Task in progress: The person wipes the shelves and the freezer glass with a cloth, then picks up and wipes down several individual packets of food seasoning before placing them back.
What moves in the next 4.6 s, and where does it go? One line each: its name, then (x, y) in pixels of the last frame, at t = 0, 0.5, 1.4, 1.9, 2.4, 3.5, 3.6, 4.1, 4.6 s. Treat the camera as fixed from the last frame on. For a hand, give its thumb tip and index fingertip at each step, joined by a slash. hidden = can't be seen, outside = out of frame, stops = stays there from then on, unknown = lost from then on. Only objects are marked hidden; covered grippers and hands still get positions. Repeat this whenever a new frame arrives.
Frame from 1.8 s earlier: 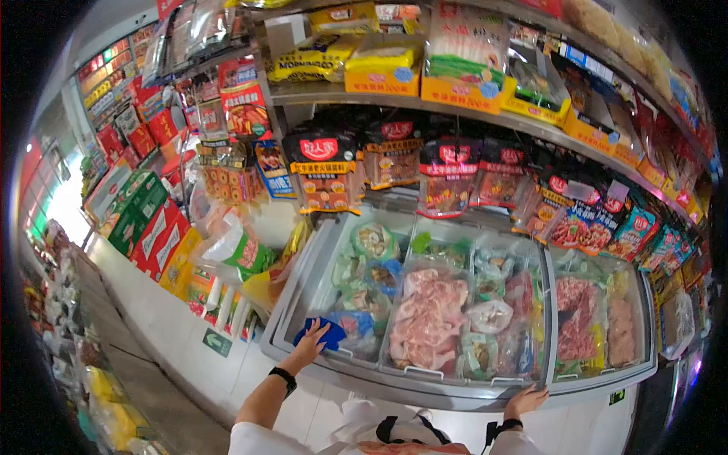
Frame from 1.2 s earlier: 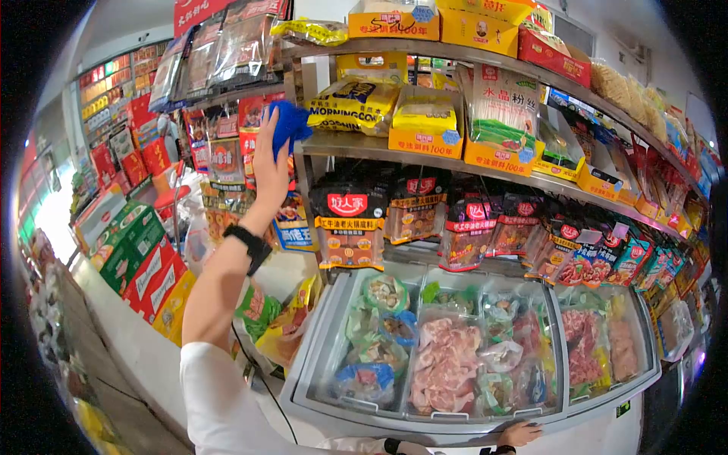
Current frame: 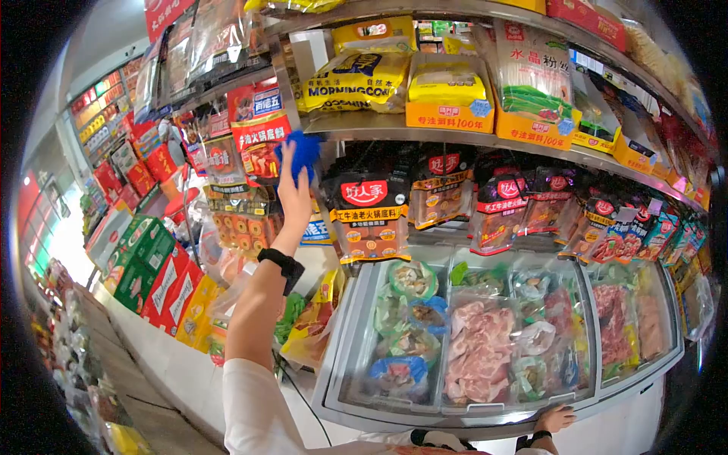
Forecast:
blue cleaning cloth: (299, 156) (358, 139) (393, 135) (433, 146) (512, 164) (595, 178) (601, 178) (628, 189) (607, 179)
left hand: (303, 169)/(292, 145) (359, 164)/(369, 126) (402, 151)/(374, 126) (446, 158)/(422, 130) (513, 180)/(522, 151) (585, 199)/(605, 172) (594, 200)/(610, 171) (624, 211)/(638, 190) (609, 179)/(602, 162)
right hand: (565, 405)/(574, 409) (565, 404)/(573, 409) (563, 404)/(573, 409) (562, 403)/(573, 407) (562, 404)/(573, 406) (631, 384)/(640, 389) stops

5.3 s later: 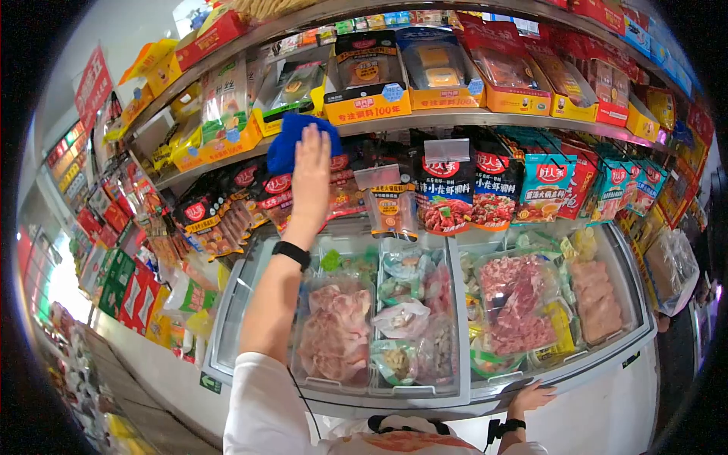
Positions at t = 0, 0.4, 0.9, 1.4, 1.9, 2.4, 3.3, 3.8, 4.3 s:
blue cleaning cloth: (303, 141) (263, 154) (267, 256) (371, 357) (377, 349) (571, 452) (302, 147) (383, 133) (446, 119)
left hand: (319, 163)/(326, 130) (271, 176)/(278, 143) (248, 271)/(237, 257) (350, 348)/(354, 333) (329, 344)/(329, 325) (311, 340)/(310, 329) (315, 340)/(315, 332) stops
right hand: (543, 380)/(558, 388) (542, 381)/(558, 388) (529, 369)/(554, 363) (400, 337)/(375, 340) (376, 339)/(374, 340) outside/(585, 446) (313, 161)/(290, 151) (397, 145)/(375, 134) (473, 129)/(448, 111)

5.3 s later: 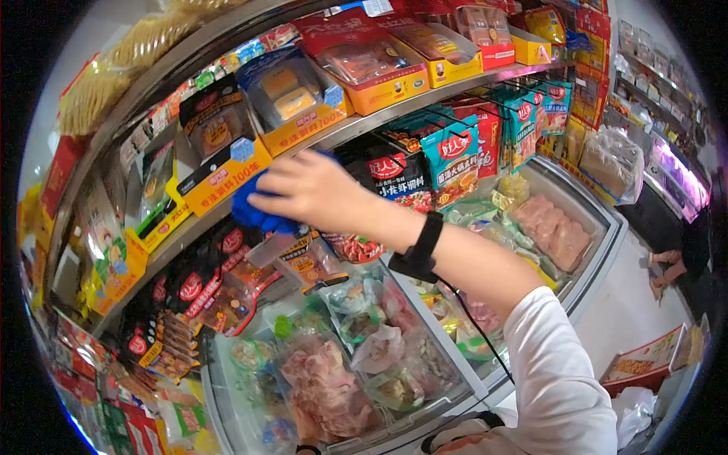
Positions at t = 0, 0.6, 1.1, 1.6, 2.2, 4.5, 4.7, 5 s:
blue cleaning cloth: (268, 202) (421, 114) (410, 118) (434, 119) (414, 365) (342, 363) (237, 396) (219, 409)
left hand: (307, 405)/(300, 396) (316, 409)/(304, 397) (318, 411)/(301, 396) (325, 411)/(309, 395) (422, 383)/(411, 361) (348, 378)/(347, 366) (250, 405)/(242, 391) (229, 411)/(220, 398)
right hand: (288, 206)/(262, 200) (443, 121)/(423, 104) (427, 134)/(413, 110) (449, 135)/(436, 111) (418, 374)/(415, 355) (521, 361)/(543, 360) (517, 370)/(532, 368) (510, 375)/(527, 373)

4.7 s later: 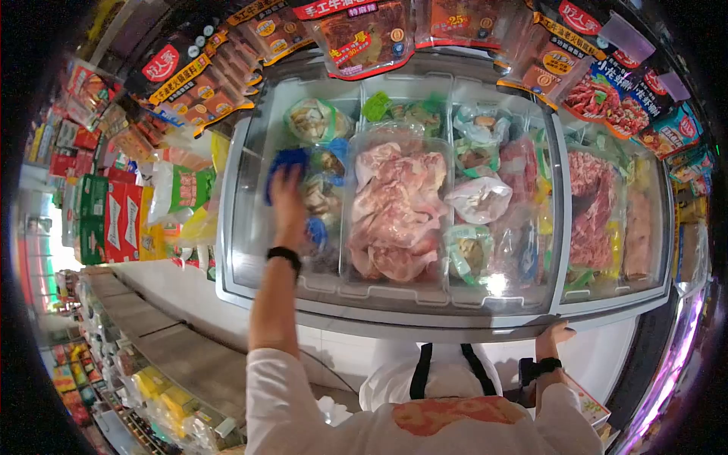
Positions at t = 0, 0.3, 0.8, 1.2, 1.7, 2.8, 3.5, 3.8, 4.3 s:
blue cleaning cloth: (287, 173) (242, 186) (525, 254) (367, 185) (298, 228) (275, 259) (308, 276) (331, 244) (354, 228)
left hand: (300, 193)/(299, 168) (254, 192)/(251, 170) (516, 272)/(530, 267) (364, 216)/(381, 198) (299, 251)/(282, 229) (254, 250)/(246, 243) (256, 286)/(267, 252) (237, 265)/(247, 235) (311, 265)/(312, 257)

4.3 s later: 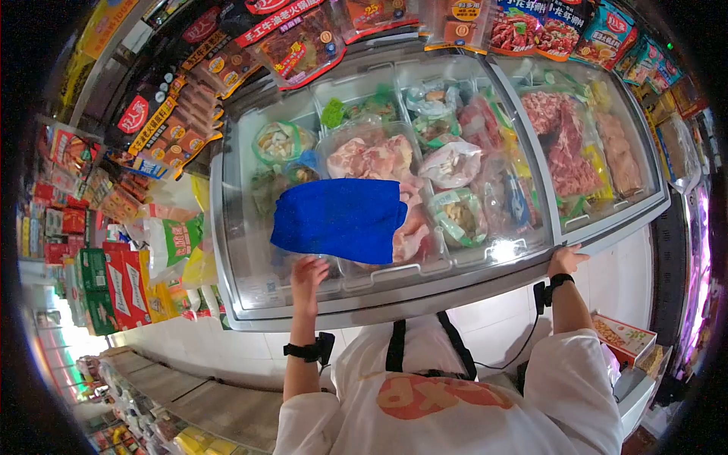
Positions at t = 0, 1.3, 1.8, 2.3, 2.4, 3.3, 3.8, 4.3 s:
blue cleaning cloth: (339, 220) (343, 219) (343, 223) (415, 232) (418, 223) (424, 204) (426, 223) (429, 224)
left hand: (308, 265)/(308, 258) (282, 245)/(274, 242) (280, 261)/(277, 263) (292, 246)/(287, 245) (302, 242)/(296, 238) (360, 257)/(359, 258) (369, 272)/(363, 271) (368, 219)/(360, 210)
right hand: (580, 242)/(591, 256) (456, 248)/(457, 233) (403, 242)/(409, 240) (528, 183)/(534, 180) (533, 183)/(539, 177) (501, 220)/(500, 216) (491, 243)/(494, 239) (484, 193)/(489, 180)

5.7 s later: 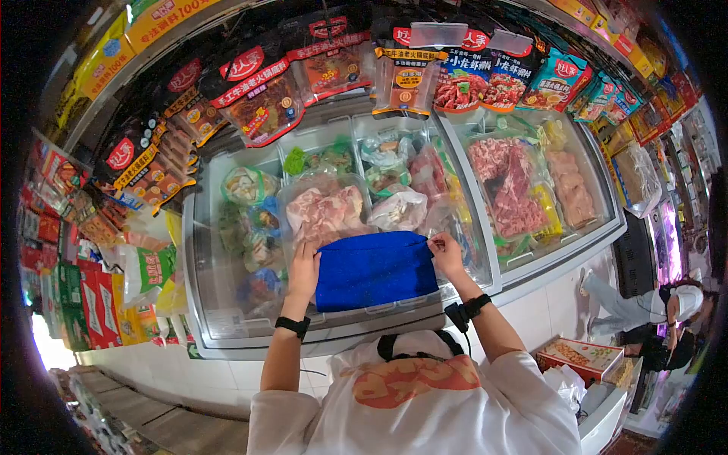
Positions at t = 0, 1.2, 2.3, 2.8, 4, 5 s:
blue cleaning cloth: (375, 270) (373, 266) (373, 267) (375, 266) (375, 266) (385, 235)
left hand: (318, 253)/(317, 249) (312, 248)/(310, 246) (315, 258)/(313, 256) (318, 256)/(316, 253) (316, 250)/(314, 249) (289, 269)/(290, 266)
right hand: (428, 243)/(431, 241) (416, 225)/(417, 224) (413, 234)/(413, 239) (426, 225)/(433, 224) (424, 229)/(429, 224) (464, 230)/(468, 228)

